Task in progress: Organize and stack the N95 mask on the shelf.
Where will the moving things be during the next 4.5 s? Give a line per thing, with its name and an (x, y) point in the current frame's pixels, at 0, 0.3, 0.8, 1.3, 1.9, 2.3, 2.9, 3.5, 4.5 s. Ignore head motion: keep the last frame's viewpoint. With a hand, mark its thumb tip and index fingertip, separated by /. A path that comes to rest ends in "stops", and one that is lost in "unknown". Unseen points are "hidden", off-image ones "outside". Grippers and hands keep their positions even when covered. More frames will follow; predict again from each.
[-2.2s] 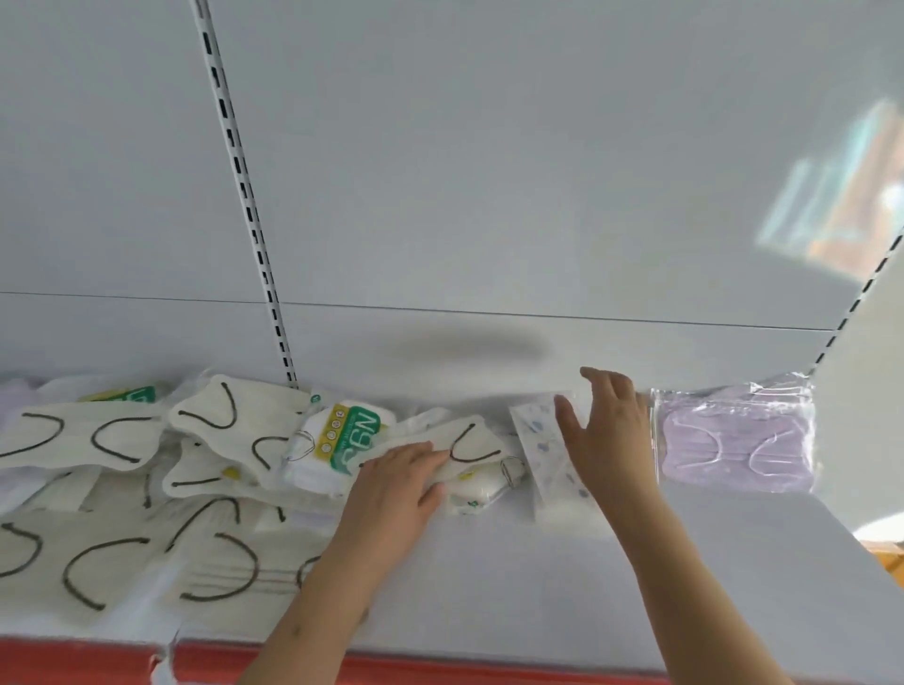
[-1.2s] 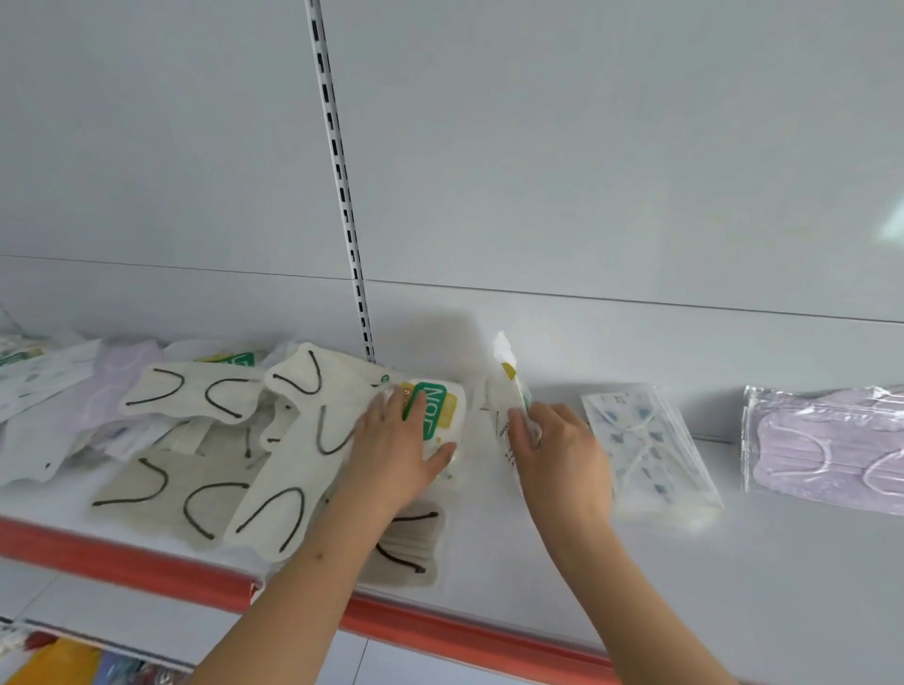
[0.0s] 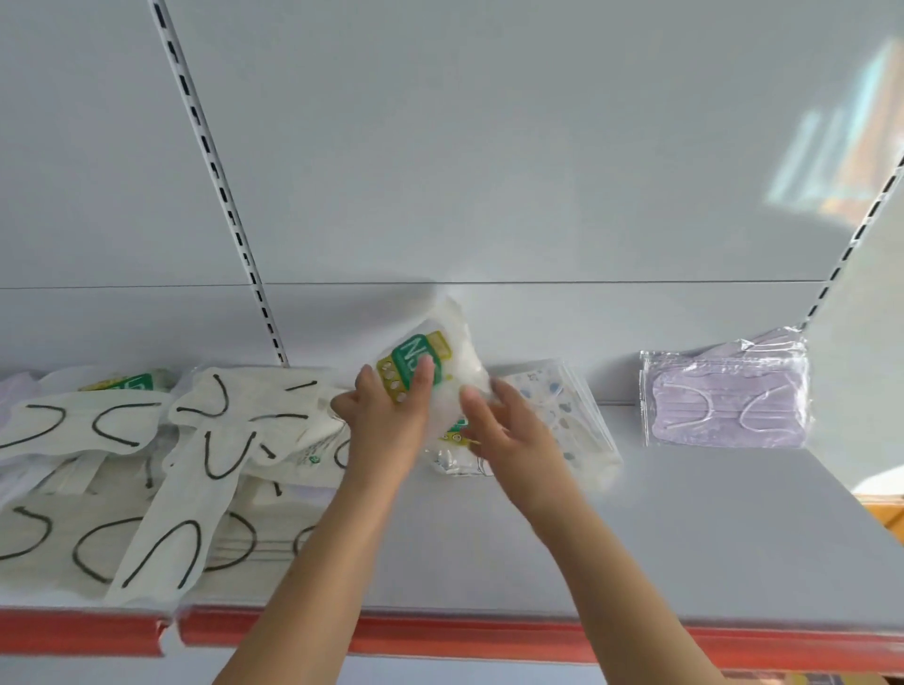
patterned child mask stack: (568, 421) (568, 421) (552, 420) (544, 411) stops
N95 mask pack: (427, 367) (438, 375) (455, 414) (474, 414) stops
bunch of white masks with black loops: (191, 508) (191, 508) (191, 508) (191, 508) (94, 449) outside outside (29, 457) outside
white mask with black loops: (243, 398) (243, 398) (243, 398) (243, 398) (211, 410) (210, 403) (83, 393) hidden hidden
white mask with black loops: (82, 424) (82, 424) (82, 424) (82, 424) (82, 424) (82, 424) (82, 424) (82, 424) (110, 422)
left hand: (426, 368)/(384, 374) (404, 383)/(398, 395) (452, 420)/(435, 412) (422, 401)/(391, 373) (133, 458)/(154, 421) (7, 429)/(33, 429) (32, 419)/(109, 414) (86, 417)/(118, 417) outside
right hand: (454, 393)/(470, 390) (471, 354)/(464, 371) (558, 418)/(579, 413) (561, 363)/(591, 336) (243, 412)/(285, 376) (253, 409)/(286, 388) (146, 389)/(133, 398) (114, 438)/(168, 416) (88, 445)/(93, 412)

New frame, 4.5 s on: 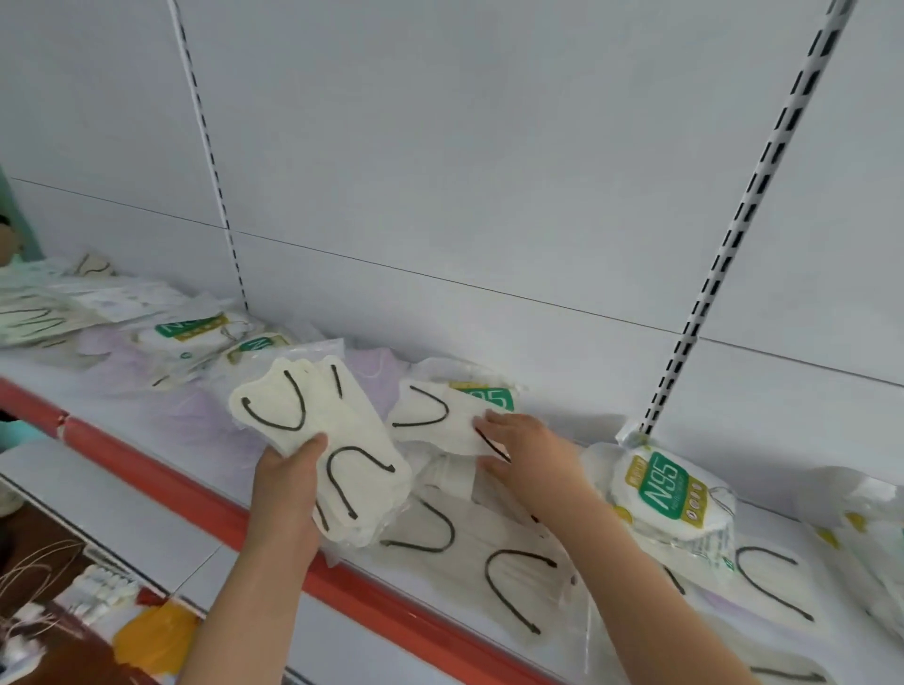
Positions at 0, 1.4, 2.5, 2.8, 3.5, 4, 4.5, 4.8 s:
bunch of white masks with black loops: (322, 445) (554, 472) (438, 460) (434, 470) (477, 460) (545, 484) (756, 501) outside
white mask with black loops: (742, 582) outside hidden hidden hidden hidden hidden hidden
white mask with black loops: hidden (674, 530) (614, 503) (630, 467) hidden hidden hidden hidden
left hand: (329, 437)/(323, 418) (544, 444)/(542, 428) (415, 416)/(418, 404) (413, 423)/(420, 415) (485, 424)/(490, 419) (558, 490)/(559, 460) (738, 555)/(700, 520) outside/(888, 653)
right hand: (478, 452)/(475, 416) outside (590, 512)/(613, 472) (622, 456)/(618, 468) (552, 498)/(507, 478) (539, 473)/(570, 407) (776, 470)/(771, 443) outside

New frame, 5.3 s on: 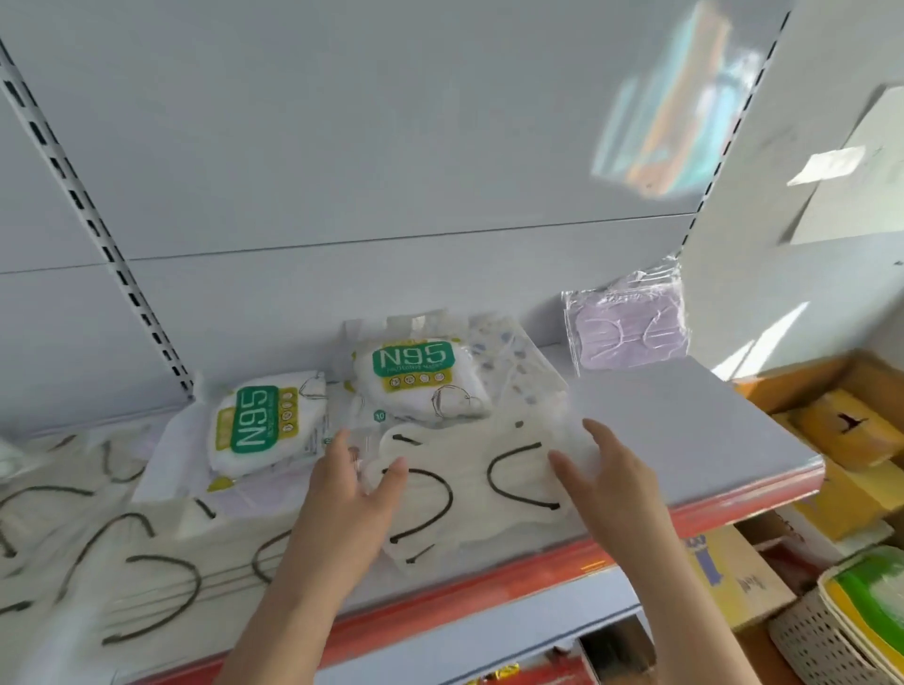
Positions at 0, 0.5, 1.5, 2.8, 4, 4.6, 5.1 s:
bunch of white masks with black loops: (473, 483) (504, 485) (345, 531) stops
grey mask with black loops: (198, 582) (198, 582) hidden outside outside hidden hidden
left hand: (407, 456)/(358, 421) (425, 452)/(402, 416) outside outside outside outside outside
right hand: (548, 454)/(576, 422) (561, 434)/(586, 415) outside (81, 425)/(66, 422) outside outside outside

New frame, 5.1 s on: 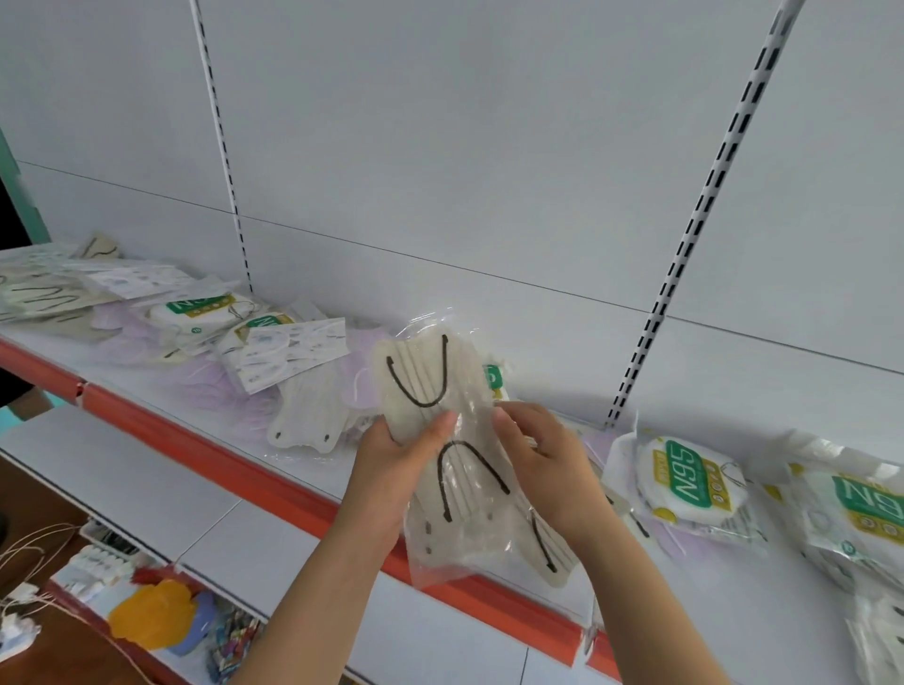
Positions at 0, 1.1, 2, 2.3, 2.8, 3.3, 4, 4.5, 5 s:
bunch of grey masks with black loops: (449, 445) (385, 426) (427, 451) (427, 455) (382, 441) (360, 406) (441, 402) (485, 423) outside
grey mask with black loops: (544, 537) (587, 409) hidden hidden hidden hidden hidden hidden hidden
grey mask with black loops: hidden (564, 527) (558, 428) hidden hidden hidden hidden hidden hidden
grey mask with black loops: hidden hidden hidden (519, 433) (515, 431) (575, 379) hidden hidden hidden
left hand: (457, 410)/(450, 394) (395, 392)/(392, 388) (426, 410)/(421, 400) (425, 416)/(424, 403) (381, 404)/(372, 389) (369, 370)/(358, 350) (444, 399)/(442, 371) (507, 484)/(497, 446) (857, 532)/(790, 533)
right hand: (495, 410)/(478, 406) (547, 424)/(576, 421) (572, 455)/(566, 443) (476, 449)/(479, 420) (531, 431)/(553, 460) (601, 315)/(606, 320) (469, 339)/(491, 296) (489, 415)/(491, 392) outside

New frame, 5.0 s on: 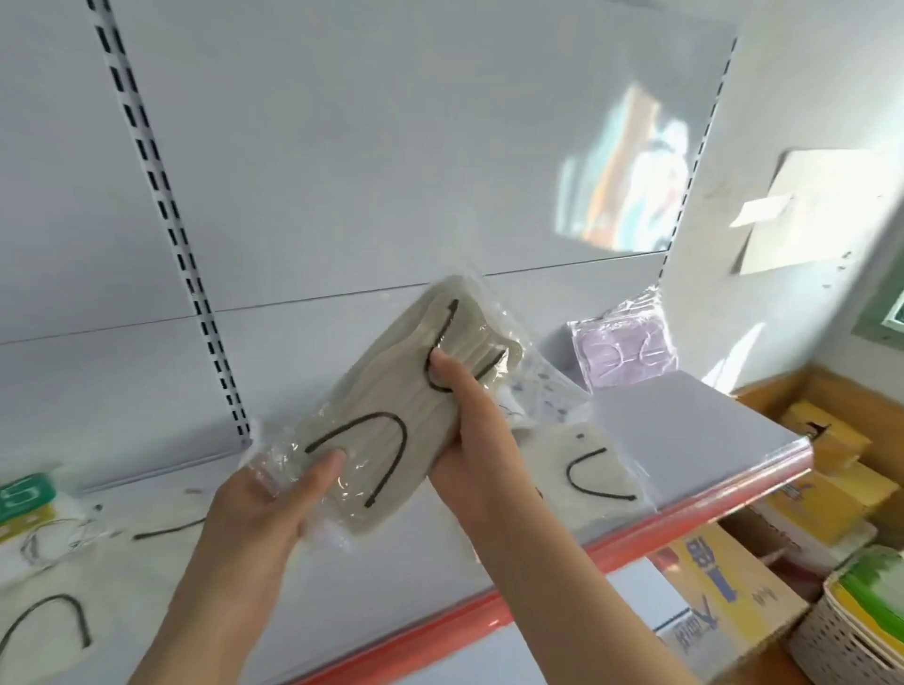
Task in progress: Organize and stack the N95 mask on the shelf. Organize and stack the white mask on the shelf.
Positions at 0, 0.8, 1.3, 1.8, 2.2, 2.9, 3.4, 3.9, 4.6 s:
purple mask stack: (624, 346) (624, 346) (624, 346) (615, 357) (607, 371) (607, 371) (607, 371) (607, 371) hidden
bunch of grey masks with black loops: (403, 410) (714, 392) (688, 431) (688, 431) (688, 431) hidden hidden hidden hidden
single purple mask: hidden hidden hidden hidden hidden hidden (192, 495) outside outside
bunch of white masks with black loops: (194, 580) (194, 580) (194, 580) (194, 580) (194, 580) (194, 580) (194, 580) (194, 580) (193, 550)
left hand: (363, 460)/(336, 488) (619, 415)/(591, 388) (630, 395)/(628, 383) (598, 358)/(572, 365) (607, 317)/(579, 312) (25, 642)/(17, 609) (66, 595)/(66, 567) (131, 467)/(166, 462) (32, 591)/(4, 577)
right hand: (420, 361)/(408, 352) (768, 369)/(771, 366) (693, 353)/(711, 336) (650, 339)/(655, 342) (624, 287)/(622, 296) (120, 586)/(168, 503) (267, 496)/(298, 466) (162, 481)/(174, 474) (160, 570)/(233, 494)

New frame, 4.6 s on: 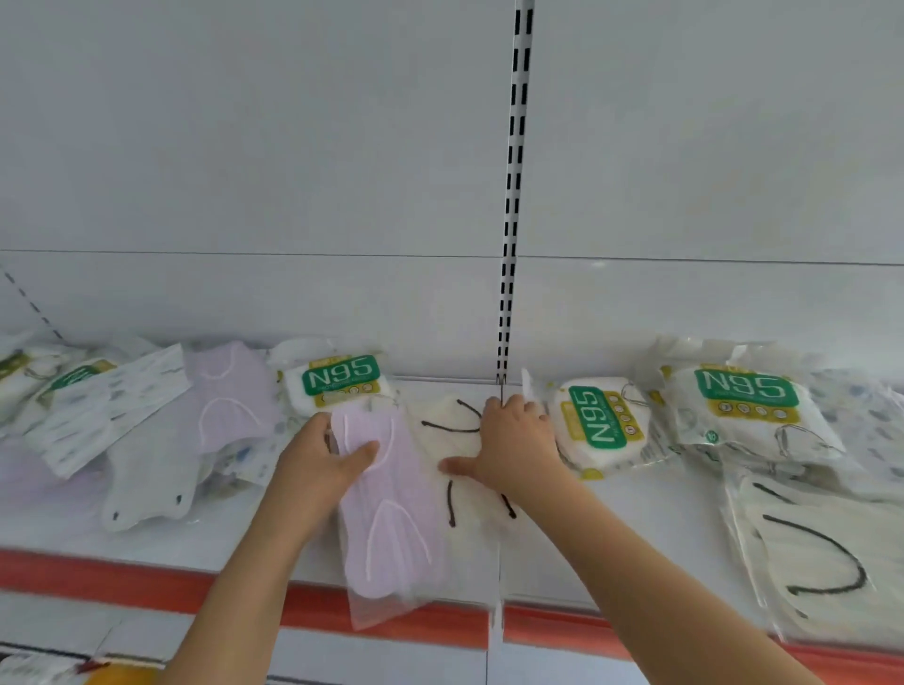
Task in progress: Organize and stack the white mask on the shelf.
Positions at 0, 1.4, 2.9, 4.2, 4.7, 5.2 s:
bunch of white masks with black loops: (463, 455) (211, 465) (172, 465) (116, 500) (205, 471) (282, 467)
white mask with black loops: (312, 484) (312, 484) hidden (317, 459) hidden hidden
left hand: (377, 442)/(362, 425) (230, 470)/(224, 454) (183, 450)/(206, 429) (99, 477)/(107, 467) (109, 418)/(214, 401) (289, 428)/(295, 410)
right hand: (444, 461)/(494, 420) (303, 432)/(321, 424) (190, 564)/(187, 460) (342, 447)/(359, 459) (238, 562)/(230, 502) (319, 470)/(325, 423)

